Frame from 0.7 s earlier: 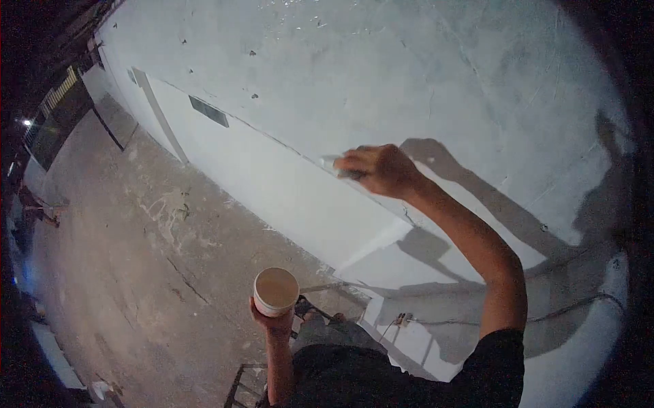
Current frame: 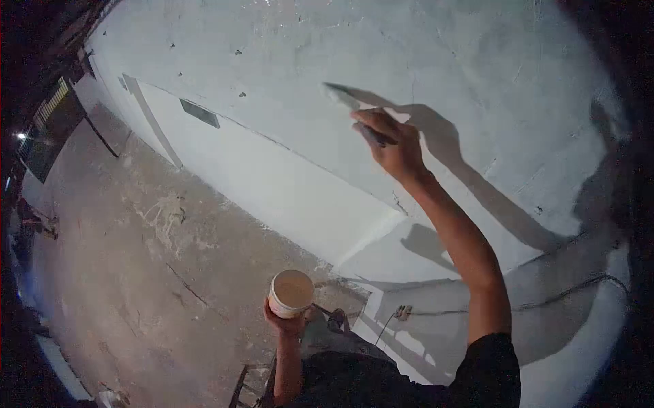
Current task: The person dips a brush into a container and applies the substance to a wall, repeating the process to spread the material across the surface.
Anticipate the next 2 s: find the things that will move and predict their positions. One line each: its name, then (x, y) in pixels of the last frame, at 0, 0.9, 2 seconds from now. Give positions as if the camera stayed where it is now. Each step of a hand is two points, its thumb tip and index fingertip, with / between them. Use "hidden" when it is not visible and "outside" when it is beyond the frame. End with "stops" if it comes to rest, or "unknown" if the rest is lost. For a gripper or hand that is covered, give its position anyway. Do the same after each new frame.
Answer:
paint brush: (356, 110) (366, 125) (369, 125)
white plastic paint container: (291, 293) (274, 289) (273, 289)
left hand: (265, 301)/(282, 284) (249, 299)/(263, 281) (247, 300)/(260, 282)
right hand: (359, 133)/(354, 121) (376, 134)/(376, 126) (376, 141)/(377, 133)

